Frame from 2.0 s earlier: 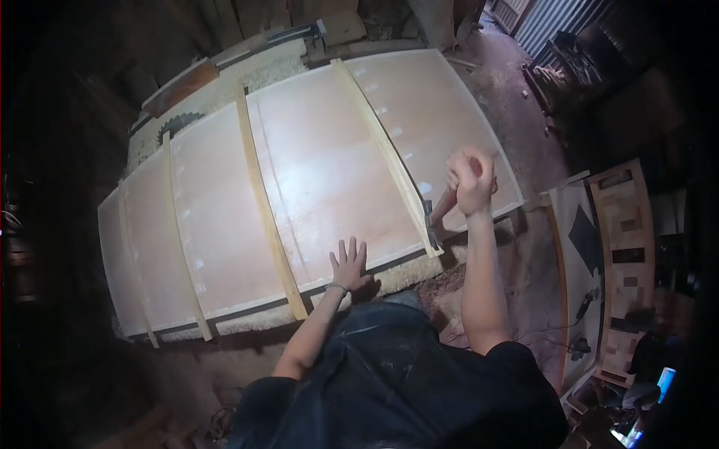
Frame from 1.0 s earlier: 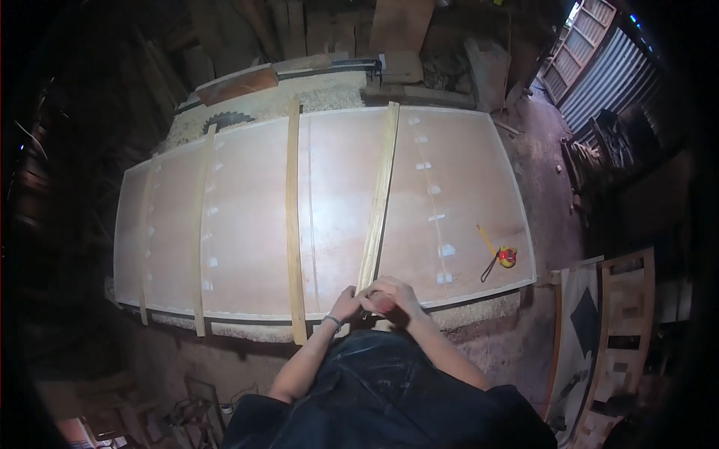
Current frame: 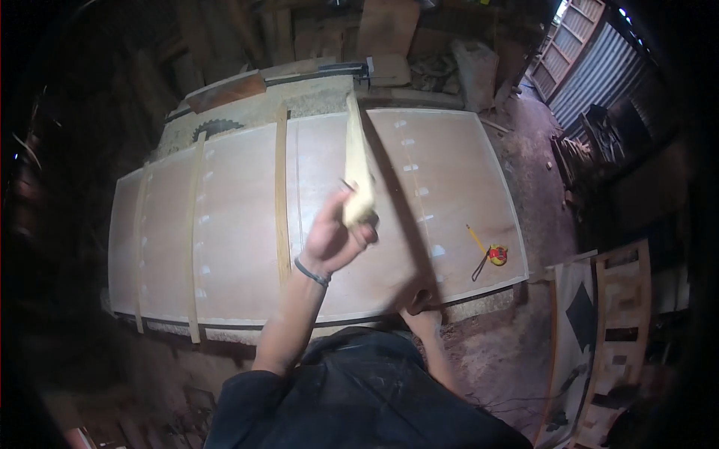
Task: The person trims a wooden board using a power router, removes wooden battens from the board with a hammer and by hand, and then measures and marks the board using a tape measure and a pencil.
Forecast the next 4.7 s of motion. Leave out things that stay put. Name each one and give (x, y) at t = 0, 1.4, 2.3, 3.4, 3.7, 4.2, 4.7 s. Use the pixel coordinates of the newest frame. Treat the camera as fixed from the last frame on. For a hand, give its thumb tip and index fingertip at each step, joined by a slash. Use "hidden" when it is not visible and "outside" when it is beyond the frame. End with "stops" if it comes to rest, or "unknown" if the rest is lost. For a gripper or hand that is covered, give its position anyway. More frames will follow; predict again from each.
claw hammer with red handle: (420, 303) (273, 338) (243, 332) (302, 286) (369, 334) (381, 349) (372, 360)
wooden batten: (357, 163) (315, 254) stops
wooden batten: (282, 208) (273, 246) (267, 242) (245, 255) (254, 245) (318, 240) (321, 244)
left hand: (341, 188)/(370, 181) (295, 338)/(293, 330) (286, 342)/(288, 340) (242, 342)/(255, 334) (262, 328)/(262, 328) (314, 347)/(312, 345) (283, 370)/(283, 370)
right hand: (400, 305)/(415, 309) (277, 353)/(273, 350) (235, 337)/(247, 332) (289, 290)/(296, 271) (356, 339)/(360, 335) (366, 350)/(369, 346) (357, 350)/(362, 349)

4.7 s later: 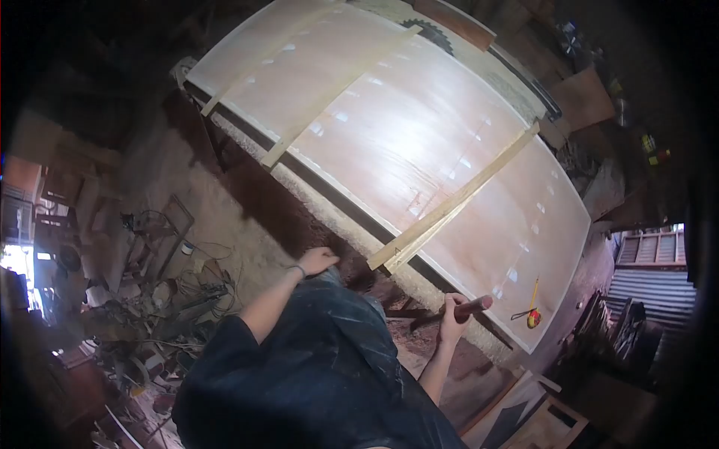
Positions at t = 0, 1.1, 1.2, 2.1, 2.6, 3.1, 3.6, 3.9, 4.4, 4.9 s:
claw hammer with red handle: (452, 313) (250, 134) (247, 139) (229, 119) (235, 120) (248, 113) (221, 43) (256, 70) (307, 188) (329, 214)
wooden batten: (334, 92) (334, 92) (334, 92) (334, 92) (334, 92) (351, 85) (342, 56) (339, 66) (351, 106) (450, 173)
left hand: (338, 259)/(331, 259) (209, 220)/(212, 223) (216, 224)/(219, 229) (216, 212)/(219, 214) (221, 214)/(226, 216) (272, 140)/(283, 150) (267, 93)/(271, 103) (263, 99)/(266, 107) (262, 165)/(274, 167) (345, 197)/(354, 193)
right hand: (448, 296)/(450, 298) (240, 162)/(239, 150) (235, 174)/(231, 163) (222, 126)/(226, 124) (223, 122)/(235, 124) (236, 111)/(248, 113) (216, 34)/(228, 42) (260, 59)/(271, 69) (303, 168)/(303, 188) (343, 190)/(336, 208)

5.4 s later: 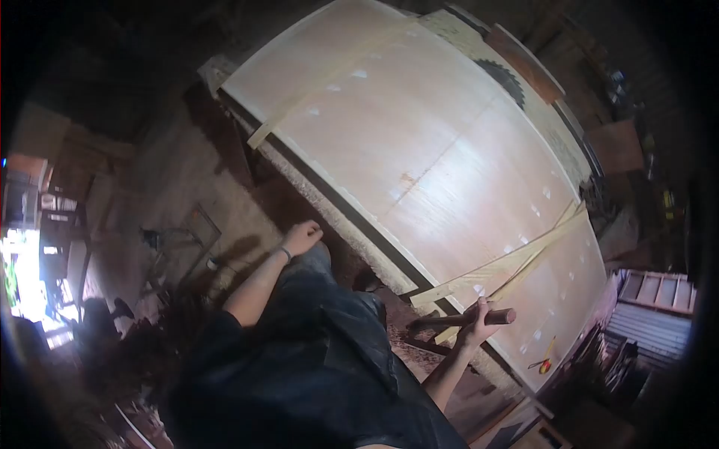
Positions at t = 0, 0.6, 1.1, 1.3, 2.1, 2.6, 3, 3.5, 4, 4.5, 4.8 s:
claw hammer with red handle: (456, 320) (336, 155) (248, 107) (230, 125) (248, 101) (303, 167) (331, 207) (350, 247) (336, 320) (350, 362) (381, 398)
wooden batten: (320, 82) (328, 82) (339, 81) (339, 85) (328, 72) (322, 55) (352, 59) (463, 149) (501, 211) (486, 244) (490, 261)
left hand: (320, 233)/(318, 227) (269, 142)/(260, 129) (274, 145)/(272, 140) (271, 143)/(270, 140) (258, 132)/(259, 128) (250, 123)/(252, 120) (300, 172)/(296, 169) (341, 227)/(339, 217) (403, 251)/(406, 247) (392, 282)/(394, 264) (401, 314)/(403, 297)
right hand: (482, 299)/(481, 313) (343, 125)/(351, 145) (229, 112)/(229, 106) (210, 147)/(208, 139) (234, 89)/(243, 87) (290, 163)/(301, 166) (312, 211)/(326, 209) (323, 257)/(340, 255) (340, 305)/(342, 318) (348, 356)/(350, 363) (385, 397)/(382, 401)

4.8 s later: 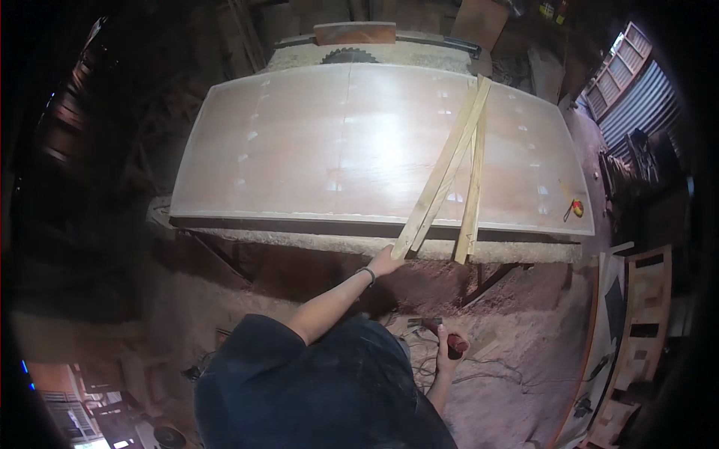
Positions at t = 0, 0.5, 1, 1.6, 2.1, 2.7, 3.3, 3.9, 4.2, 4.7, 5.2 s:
claw hammer with red handle: (442, 333) (472, 356) (521, 294) (543, 188) (533, 208) (533, 208) (533, 208) (533, 208) hidden hidden hidden
wooden batten: (476, 180) (476, 180) (476, 180) (476, 180) (476, 180) (489, 164) (467, 170) (302, 214) (226, 253) (160, 285) hidden
wooden batten: (473, 180) (473, 180) (473, 180) (473, 180) (473, 180) (489, 158) (470, 171) (293, 202) (216, 249) (150, 277) (146, 277)
wooden batten: (449, 174) (459, 161) (462, 146) (464, 146) (477, 154) (479, 155) (459, 167) (277, 202) (204, 253) (145, 281) (145, 280)
wooden batten: (438, 171) (458, 163) (453, 136) (458, 141) (475, 146) (478, 148) (453, 164) (249, 221) (186, 270) (136, 289) (137, 286)
left hand: (404, 262)/(397, 250) (431, 244)/(427, 248) (432, 218)/(422, 207) (439, 228)/(427, 222) (471, 241)/(458, 235) (485, 229)/(476, 230) (455, 242)/(447, 234) (314, 312)/(310, 298) (258, 327)/(252, 316) (179, 320)/(180, 316) (147, 298)/(152, 296)
right hand: (442, 328)/(444, 334) (488, 354)/(485, 361) (537, 300)/(533, 303) (560, 197)/(561, 194) (525, 232)/(521, 236) (490, 216)/(486, 223) (456, 230)/(451, 220) (307, 288)/(305, 276) (245, 311)/(241, 305) (165, 304)/(171, 304) (158, 288)/(165, 287)

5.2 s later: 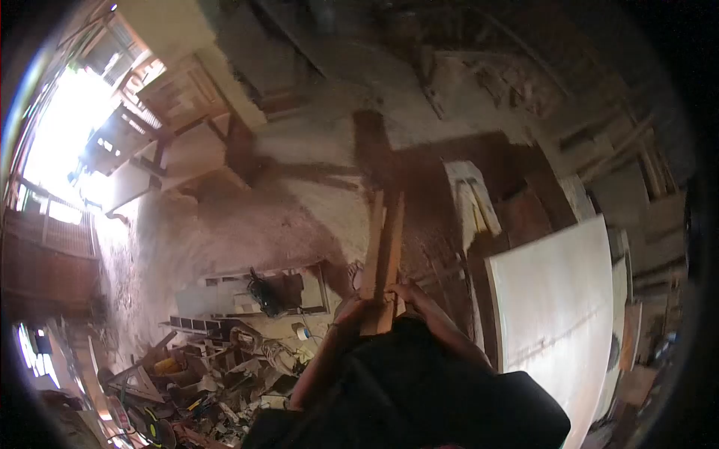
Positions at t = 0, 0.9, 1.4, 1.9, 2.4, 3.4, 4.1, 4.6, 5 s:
wooden batten: (393, 253) (339, 121) (307, 79) (283, 56) (246, 51) (254, 58) hidden hidden hidden
wooden batten: (384, 247) (329, 103) (294, 67) (272, 52) (243, 49) (252, 61) hidden hidden hidden
wooden batten: (373, 245) (324, 103) (289, 68) (268, 55) (242, 51) (251, 63) hidden hidden hidden
left hand: (376, 301)/(379, 300) (332, 95)/(337, 98) (299, 64)/(304, 68) (272, 53)/(277, 53) (232, 49)/(242, 53) (257, 75)/(253, 82) (364, 132)/(369, 139) (362, 147)/(367, 149) (350, 206)/(357, 210)
right hand: (388, 288)/(390, 289) (347, 135)/(346, 141) (303, 73)/(307, 80) (277, 56)/(279, 60) (247, 52)/(248, 58) (317, 60)/(320, 62) (282, 119)/(283, 120) (280, 163)/(280, 163) (264, 242)/(266, 240)

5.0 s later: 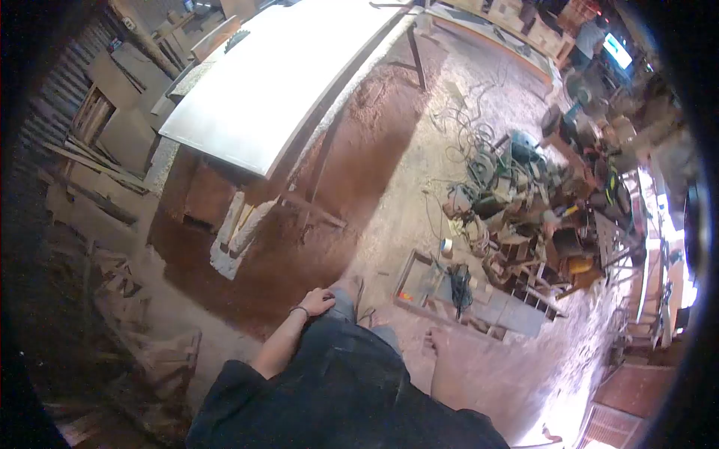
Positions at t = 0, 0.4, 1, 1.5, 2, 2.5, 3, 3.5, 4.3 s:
left hand: (335, 301)/(332, 296) (332, 263)/(329, 266) (351, 103)/(351, 104) (344, 79)/(344, 85) (378, 41)/(377, 44) (377, 25)/(369, 21) (377, 17)/(367, 14) (358, 10)/(347, 9) (353, 12)/(351, 13)
right hand: (430, 329)/(428, 331) (440, 248)/(440, 249) (436, 188)/(437, 195) (439, 113)/(438, 119) (429, 72)/(430, 76) (428, 50)/(429, 54) (419, 33)/(419, 35) (434, 43)/(436, 47) outside

